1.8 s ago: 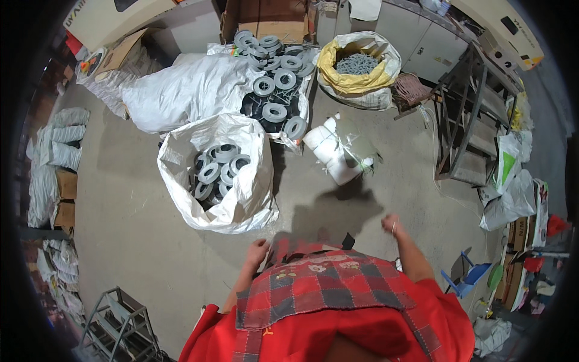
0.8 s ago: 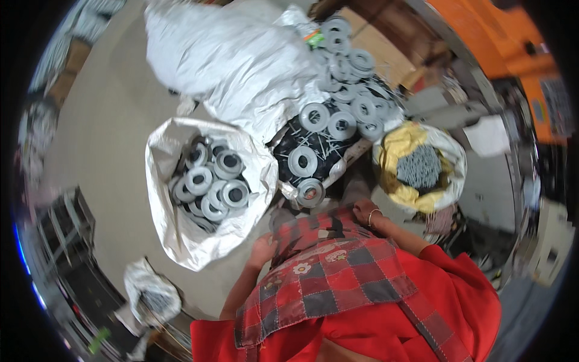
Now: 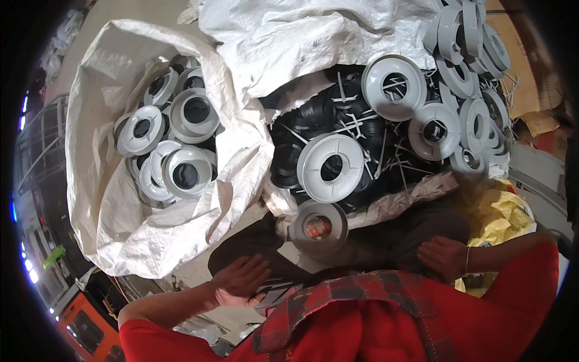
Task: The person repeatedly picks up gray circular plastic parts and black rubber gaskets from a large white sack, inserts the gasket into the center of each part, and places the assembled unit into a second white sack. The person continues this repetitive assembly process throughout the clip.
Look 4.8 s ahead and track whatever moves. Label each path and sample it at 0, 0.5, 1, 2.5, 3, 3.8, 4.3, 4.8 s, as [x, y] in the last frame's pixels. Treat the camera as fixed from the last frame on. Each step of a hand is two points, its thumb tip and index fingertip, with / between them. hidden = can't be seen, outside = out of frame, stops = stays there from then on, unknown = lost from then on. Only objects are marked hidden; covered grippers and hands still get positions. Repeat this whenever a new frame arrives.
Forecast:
gray plastic ring: [330, 167] [327, 167] [327, 164] [318, 173] [315, 168] [158, 204] stops
gray plastic ring: [318, 228] [318, 228] [318, 228] [318, 228] [318, 228] [318, 215] [232, 188] [296, 194]
black rubber gasket: hidden hidden hidden [332, 166] [331, 156] [155, 207] stops
left hand: [262, 294]/[265, 272] [315, 201]/[323, 189] [343, 203]/[320, 171] [311, 192]/[325, 179] [320, 205]/[324, 185] [280, 189]/[264, 165] [232, 196]/[232, 185] [281, 199]/[290, 174]
right hand: [431, 272]/[423, 256] [406, 223]/[408, 219] [386, 129]/[384, 116] [343, 209]/[334, 183] [332, 198]/[337, 159] [339, 192]/[344, 193] [307, 152]/[313, 145] [320, 204]/[332, 193]

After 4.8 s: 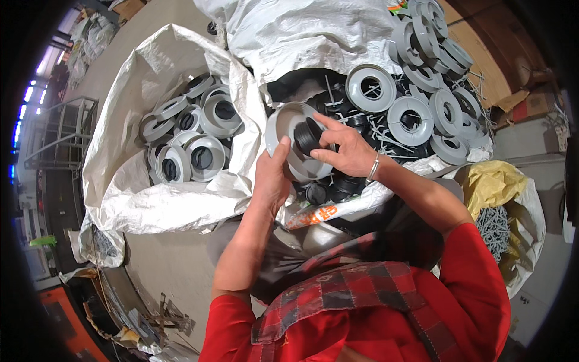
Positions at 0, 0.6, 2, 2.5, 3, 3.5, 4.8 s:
gray plastic ring: [297, 142] [316, 150] [157, 156] stops
gray plastic ring: [371, 88] [371, 88] [275, 147] [312, 141] [318, 159] [312, 151] [146, 166]
gray plastic ring: [410, 120] [410, 120] [410, 120] [410, 120] [410, 120] [410, 120] [296, 144]
black rubber gasket: [308, 137] [331, 149] hidden hidden hidden hidden hidden
black rubber gasket: hidden hidden hidden [329, 139] [334, 160] [330, 151] hidden
left hand: [284, 138]/[292, 131] [312, 148]/[319, 144] [273, 140]/[272, 138] [306, 138]/[314, 133] [310, 148]/[320, 150] [320, 157]/[317, 148] [299, 139]/[296, 136]
right hand: [316, 154]/[326, 150] [325, 165]/[329, 129] [326, 112]/[331, 103] [327, 161]/[330, 115] [353, 173]/[324, 150] [326, 166]/[335, 155] [363, 109]/[365, 106]

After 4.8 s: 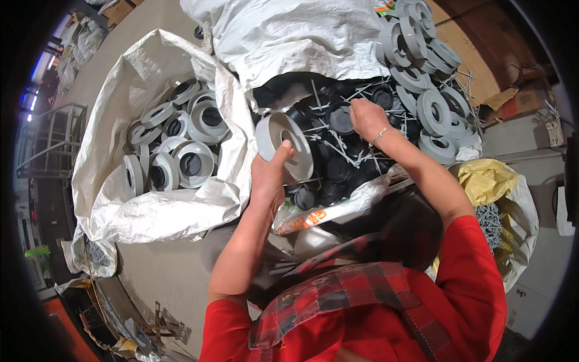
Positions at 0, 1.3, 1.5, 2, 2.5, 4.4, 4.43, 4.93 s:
gray plastic ring: [285, 148] [303, 148] [279, 134] [188, 97] stops
gray plastic ring: [434, 112] [434, 112] [434, 112] [390, 111] [273, 133] [167, 100] stops
black rubber gasket: [342, 119] [312, 149] [296, 137] [184, 91] [184, 91] [184, 91] [184, 91] hidden
left hand: [287, 142]/[285, 139] [312, 149]/[312, 145] [312, 162]/[295, 149] [303, 149]/[289, 136] [273, 136]/[267, 132] [278, 136]/[253, 109] [282, 138]/[259, 110] [335, 177]/[354, 137]
right hand: [352, 110]/[354, 108] [323, 156]/[330, 159] [333, 133]/[328, 167] [391, 108]/[394, 105] [341, 114]/[339, 111] [376, 47]/[402, 46] [376, 49]/[401, 47] [370, 169]/[356, 153]

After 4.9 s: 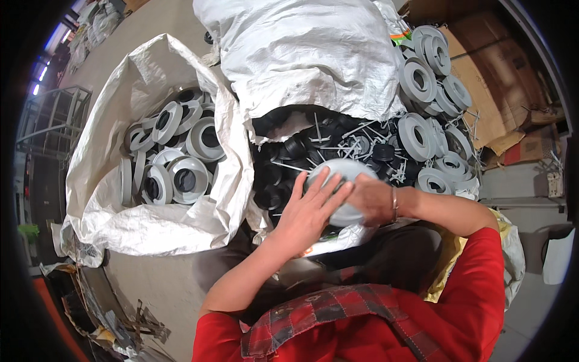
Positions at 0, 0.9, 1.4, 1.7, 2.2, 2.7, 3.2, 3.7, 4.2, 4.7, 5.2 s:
gray plastic ring: [342, 188] [272, 164] [303, 179] [300, 180] [306, 184] [274, 159] [198, 101] stops
gray plastic ring: hidden [324, 220] [324, 220] [324, 220] [324, 220] [324, 220] [308, 185] [263, 174] [296, 175] [304, 183] [259, 162]
black rubber gasket: hidden [305, 144] [320, 180] [315, 177] [321, 185] [296, 161] [202, 102] stops
black rubber gasket: hidden hidden hidden hidden hidden hidden hidden [316, 139] [311, 174] [320, 184] [275, 161]
left hand: [322, 221]/[345, 187] [268, 169]/[267, 161] [290, 187]/[298, 179] [295, 192]/[297, 179] [294, 193]/[300, 185] [285, 197]/[267, 174] [294, 211]/[261, 175] [265, 173]/[269, 176] [284, 172]/[296, 171] [299, 183]/[308, 177] [274, 181]/[257, 171]
right hand: [359, 214]/[347, 197] [298, 152]/[310, 125] [324, 204]/[306, 170] [312, 194]/[323, 166] [329, 206]/[308, 180] [315, 173]/[316, 186] [317, 167]/[328, 172] [321, 131]/[326, 124] [316, 197]/[308, 151] [323, 203]/[313, 163] [329, 157]/[334, 172]

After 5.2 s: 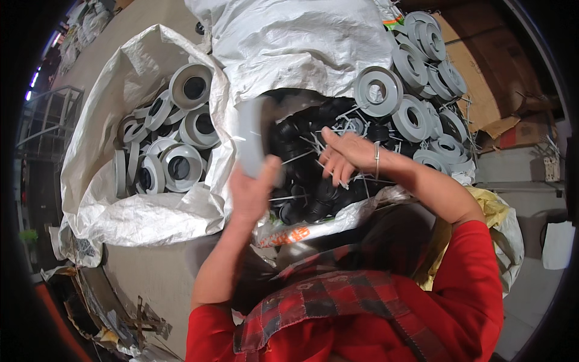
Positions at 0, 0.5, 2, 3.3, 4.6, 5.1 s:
gray plastic ring: [256, 140] [165, 136] stops
gray plastic ring: [378, 91] [345, 133] [307, 162] [185, 122] [125, 190] [125, 190]
gray plastic ring: [411, 119] [411, 119] [411, 119] [411, 119] [306, 154] [317, 152]
black rubber gasket: hidden hidden hidden hidden [366, 134] [329, 153]
left hand: [272, 157]/[255, 149] [294, 160]/[270, 147] [294, 162]/[306, 159] [240, 145]/[190, 130] [318, 179]/[308, 159] [308, 151]/[316, 152]
right hand: [327, 135]/[332, 151] [373, 122]/[376, 126] [311, 165]/[315, 124] [363, 129]/[377, 109] [375, 128]/[373, 126] [327, 175]/[337, 133]

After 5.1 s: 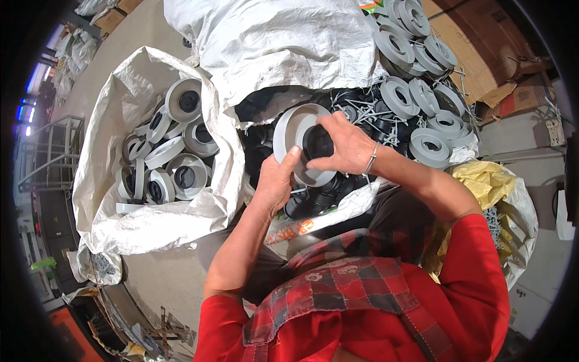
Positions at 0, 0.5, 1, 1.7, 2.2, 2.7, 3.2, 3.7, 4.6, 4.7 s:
gray plastic ring: [304, 145] [305, 142] [302, 148] [264, 137] [185, 100] stops
gray plastic ring: [399, 97] [399, 97] [399, 97] [399, 97] [341, 118] [232, 132] [275, 135] [295, 149] [316, 163] [317, 164]
black rubber gasket: [318, 144] [323, 141] [316, 148] [285, 140] [189, 101] stops
black rubber gasket: hidden hidden hidden hidden hidden hidden [299, 125] [311, 146] [326, 166] [328, 167]
left hand: [292, 145]/[302, 145] [309, 156]/[310, 148] [311, 158]/[308, 151] [287, 152]/[266, 145] [287, 153]/[270, 146] [225, 143]/[227, 140] [261, 143]/[266, 133] [294, 155]/[294, 147] [291, 153]/[310, 154] [293, 154]/[311, 155]
right hand: [314, 165]/[319, 123] [322, 155]/[323, 131] [315, 161]/[326, 140] [330, 125]/[339, 147] [354, 125]/[356, 122] [283, 130]/[284, 117] [303, 121]/[302, 129] [305, 161]/[314, 108] [343, 174]/[313, 157] [344, 173]/[313, 161]

